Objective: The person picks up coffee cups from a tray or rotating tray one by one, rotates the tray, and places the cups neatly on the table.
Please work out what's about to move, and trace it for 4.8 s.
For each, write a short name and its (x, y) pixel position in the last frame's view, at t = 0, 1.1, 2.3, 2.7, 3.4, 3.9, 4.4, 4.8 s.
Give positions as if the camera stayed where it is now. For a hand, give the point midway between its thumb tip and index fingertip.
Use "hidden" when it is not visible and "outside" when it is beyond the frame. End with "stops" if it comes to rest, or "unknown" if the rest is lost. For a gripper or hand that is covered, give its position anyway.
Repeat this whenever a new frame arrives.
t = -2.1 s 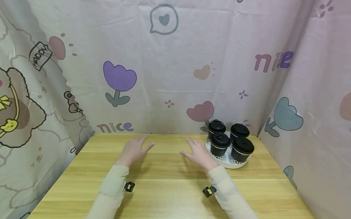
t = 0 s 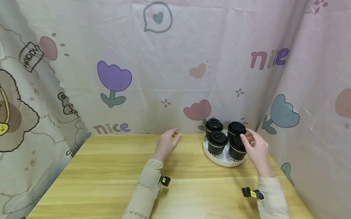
white round rotating tray: (225, 151) (225, 151) (226, 150) (226, 150) (222, 151) (216, 152) (208, 153) (201, 154)
black lidded coffee cup: (238, 148) (238, 148) (238, 148) (240, 148) (236, 149) (229, 151) (221, 152) (214, 153)
black lidded coffee cup: (236, 131) (236, 131) (236, 131) (236, 132) (233, 133) (226, 134) (219, 134) (212, 135)
black lidded coffee cup: (217, 144) (217, 144) (217, 144) (217, 144) (213, 146) (206, 147) (198, 148) (191, 150)
black lidded coffee cup: (214, 128) (214, 128) (214, 128) (214, 128) (210, 129) (203, 131) (196, 132) (189, 133)
left hand: (177, 133) (188, 136) (201, 145) (202, 146) (198, 148) (191, 149) (184, 151) (176, 152)
right hand: (243, 133) (262, 141) (247, 152) (247, 153) (244, 153) (237, 154) (228, 155) (221, 156)

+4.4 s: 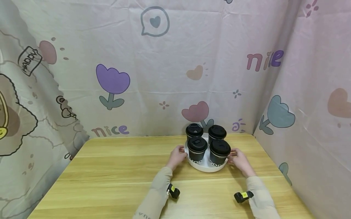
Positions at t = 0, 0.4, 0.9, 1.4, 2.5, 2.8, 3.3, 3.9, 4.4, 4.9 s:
white round rotating tray: (207, 154) (200, 156) (190, 158) (181, 162) (170, 166) stops
black lidded coffee cup: (219, 153) (212, 154) (202, 157) (194, 161) (181, 166) stops
black lidded coffee cup: (217, 135) (210, 136) (200, 137) (191, 141) (181, 144) stops
black lidded coffee cup: (197, 150) (189, 151) (179, 155) (170, 160) (157, 165) stops
black lidded coffee cup: (194, 133) (187, 134) (177, 137) (168, 140) (156, 145) stops
left hand: (182, 152) (175, 154) (165, 157) (156, 163) (143, 168) stops
right hand: (227, 156) (219, 157) (209, 160) (202, 162) (190, 168) (190, 167) (192, 161) (187, 152) (178, 158) (176, 161)

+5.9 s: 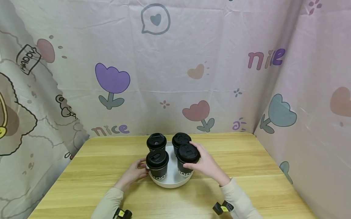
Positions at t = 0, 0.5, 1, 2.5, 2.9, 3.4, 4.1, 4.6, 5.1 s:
black lidded coffee cup: (187, 160) (199, 151) (211, 146) (231, 148) stops
right hand: (183, 154) (196, 146) (210, 140) (230, 141) (229, 142) (230, 139) (221, 134) (206, 137) (197, 146)

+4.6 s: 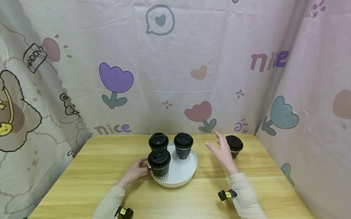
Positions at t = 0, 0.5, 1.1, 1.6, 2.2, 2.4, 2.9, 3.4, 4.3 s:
left hand: (146, 165) (146, 166) (145, 166) (139, 159) (149, 157) (162, 162) (184, 178) (183, 186) (174, 188)
right hand: (208, 138) (198, 147) (193, 154) stops

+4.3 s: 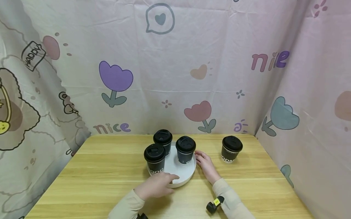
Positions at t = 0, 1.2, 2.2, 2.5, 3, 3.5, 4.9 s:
black lidded coffee cup: (185, 150) (186, 152) (186, 157) stops
black lidded coffee cup: (163, 142) (165, 141) (171, 141) stops
left hand: (173, 188) (180, 189) (172, 187) (178, 189) (179, 191) (174, 179) (135, 150)

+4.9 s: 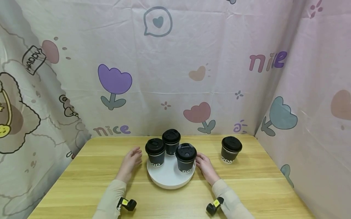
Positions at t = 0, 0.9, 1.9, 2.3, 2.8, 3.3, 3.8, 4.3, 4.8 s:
right hand: (191, 156) (192, 155) (202, 139) (195, 143) (186, 150) (184, 153) (183, 153) (183, 153) (187, 149)

